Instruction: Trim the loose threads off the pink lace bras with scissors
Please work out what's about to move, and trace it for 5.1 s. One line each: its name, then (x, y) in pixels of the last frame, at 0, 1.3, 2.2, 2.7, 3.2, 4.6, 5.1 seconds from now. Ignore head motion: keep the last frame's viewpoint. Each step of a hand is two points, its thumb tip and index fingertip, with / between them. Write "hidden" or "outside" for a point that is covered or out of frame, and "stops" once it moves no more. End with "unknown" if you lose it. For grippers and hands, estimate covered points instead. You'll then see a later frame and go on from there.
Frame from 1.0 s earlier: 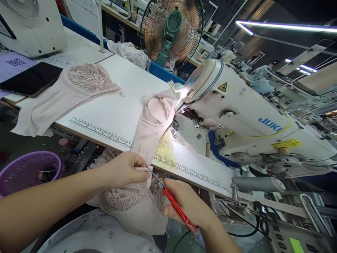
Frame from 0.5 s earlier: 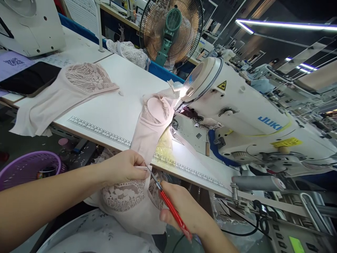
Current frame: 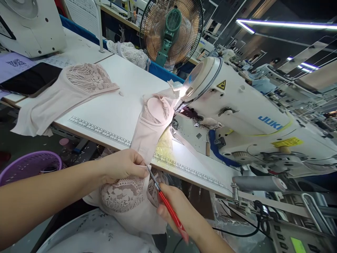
red and yellow handled scissors: (166, 202) (147, 205) (145, 216) (164, 227) (167, 220) (173, 206) (181, 209)
pink lace bra: (131, 198) (123, 192) (122, 198) (124, 206) (124, 206) (136, 205) (121, 197)
left hand: (150, 175)/(140, 175) (121, 169)/(120, 172) (118, 182)/(116, 188) (110, 187)/(109, 194) (100, 188)/(104, 189) (138, 185)/(127, 193) (121, 174)/(110, 183)
right hand: (151, 208)/(165, 205) (141, 204)/(144, 205) (146, 209)/(144, 215) (147, 215)/(149, 220) (150, 214)/(152, 215) (165, 206)/(168, 210) (166, 205)/(170, 209)

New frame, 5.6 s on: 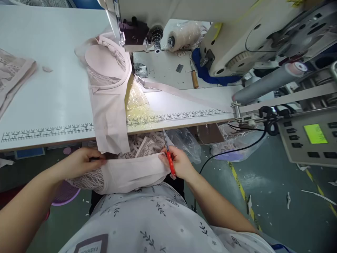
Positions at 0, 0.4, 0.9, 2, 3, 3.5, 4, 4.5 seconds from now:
red and yellow handled scissors: (170, 158) (180, 145) (191, 101) stops
pink lace bra: (116, 176) (116, 174) (115, 176) (119, 178) (6, 78) (82, 121) stops
left hand: (106, 160)/(106, 166) (105, 160)/(107, 163) (103, 163)/(102, 169) (98, 172)/(94, 179) unknown
right hand: (158, 156)/(162, 158) (172, 147)/(179, 148) (184, 119)/(181, 120) (161, 158)/(163, 161) (169, 99)/(159, 99) (156, 133)/(149, 132) (145, 141)/(143, 137) (120, 142)/(111, 139)

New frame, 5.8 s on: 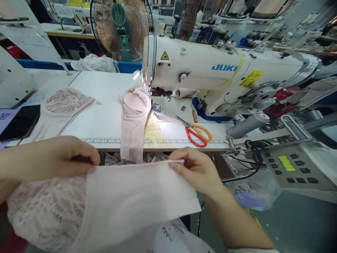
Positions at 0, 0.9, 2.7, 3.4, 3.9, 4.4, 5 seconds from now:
pink lace bra: (100, 207) (115, 144) (130, 187) (132, 181) (132, 171) (140, 172) (155, 179)
right hand: (171, 163)/(172, 164) (162, 128)/(163, 127) (168, 173)/(164, 173) (169, 170)/(168, 172) (168, 172)/(167, 173) (168, 173)/(169, 175) (181, 186)/(179, 186)

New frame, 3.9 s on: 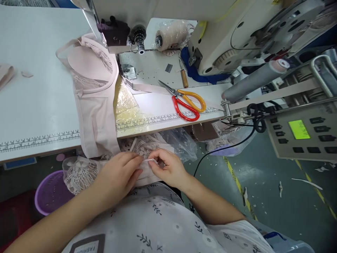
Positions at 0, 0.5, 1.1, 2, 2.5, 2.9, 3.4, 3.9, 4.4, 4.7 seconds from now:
red and yellow handled scissors: (184, 102) (184, 102) (184, 102) (186, 169) (163, 177) (162, 175) (161, 175) (169, 170) (162, 161) (159, 168)
pink lace bra: (100, 176) (111, 174) (134, 175) (123, 183) (117, 185) (119, 182) (121, 181) (123, 180) (121, 187) (115, 186)
left hand: (138, 171)/(142, 168) (147, 161)/(147, 167) (146, 157)/(144, 161) (136, 166)/(129, 173) (128, 163)/(123, 170) (130, 162)/(124, 167) (133, 161)/(127, 168) (133, 162)/(126, 168) (138, 167)/(139, 172) (138, 170)/(140, 175)
right hand: (150, 161)/(149, 162) (151, 163)/(152, 164) (167, 172)/(165, 172) (183, 184)/(176, 156) (157, 202)/(168, 173) (153, 196)/(169, 174) (153, 201)/(166, 177) (155, 183)/(172, 170) (139, 177)/(148, 165) (139, 177)/(150, 171)

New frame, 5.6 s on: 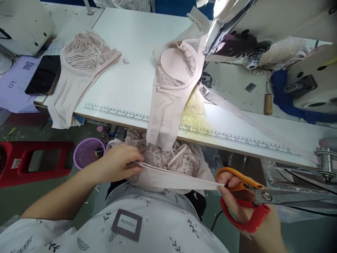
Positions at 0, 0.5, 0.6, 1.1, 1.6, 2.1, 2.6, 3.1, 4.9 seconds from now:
red and yellow handled scissors: (247, 198) (244, 195) (237, 190) (225, 187) (231, 189) (205, 188) (206, 189) (206, 189) hidden
pink lace bra: (166, 180) (168, 181) (162, 179) (159, 172) (178, 176) (179, 175) (180, 174) (180, 173) (178, 200)
left hand: (141, 166)/(141, 165) (141, 163)/(139, 169) (140, 165)/(136, 171) (145, 157)/(147, 156) (205, 175)/(201, 182) (195, 162)/(194, 169) (197, 161)/(196, 168) (197, 161)/(196, 168) (127, 191)/(146, 193)
right hand: (220, 182)/(227, 188) (217, 181)/(224, 186) (215, 181)/(223, 186) (204, 184)/(215, 182) (211, 192)/(219, 180) (196, 193)/(212, 189) (199, 193)/(215, 194) (193, 194)/(217, 196) unknown

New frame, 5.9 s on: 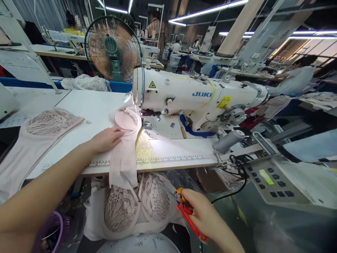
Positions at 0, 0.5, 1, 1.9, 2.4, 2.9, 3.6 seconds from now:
red and yellow handled scissors: (184, 209) (171, 191) (118, 181) (108, 174) (73, 195) (94, 204) (65, 210)
pink lace bra: (125, 139) (114, 159) (94, 196) (85, 213) (74, 231) (49, 249) outside
right hand: (179, 204)/(188, 210) (158, 190)/(165, 193) (109, 188)/(118, 178) (105, 186)/(108, 173) (92, 188)/(79, 189) (108, 202)/(98, 201) (81, 208)/(72, 208)

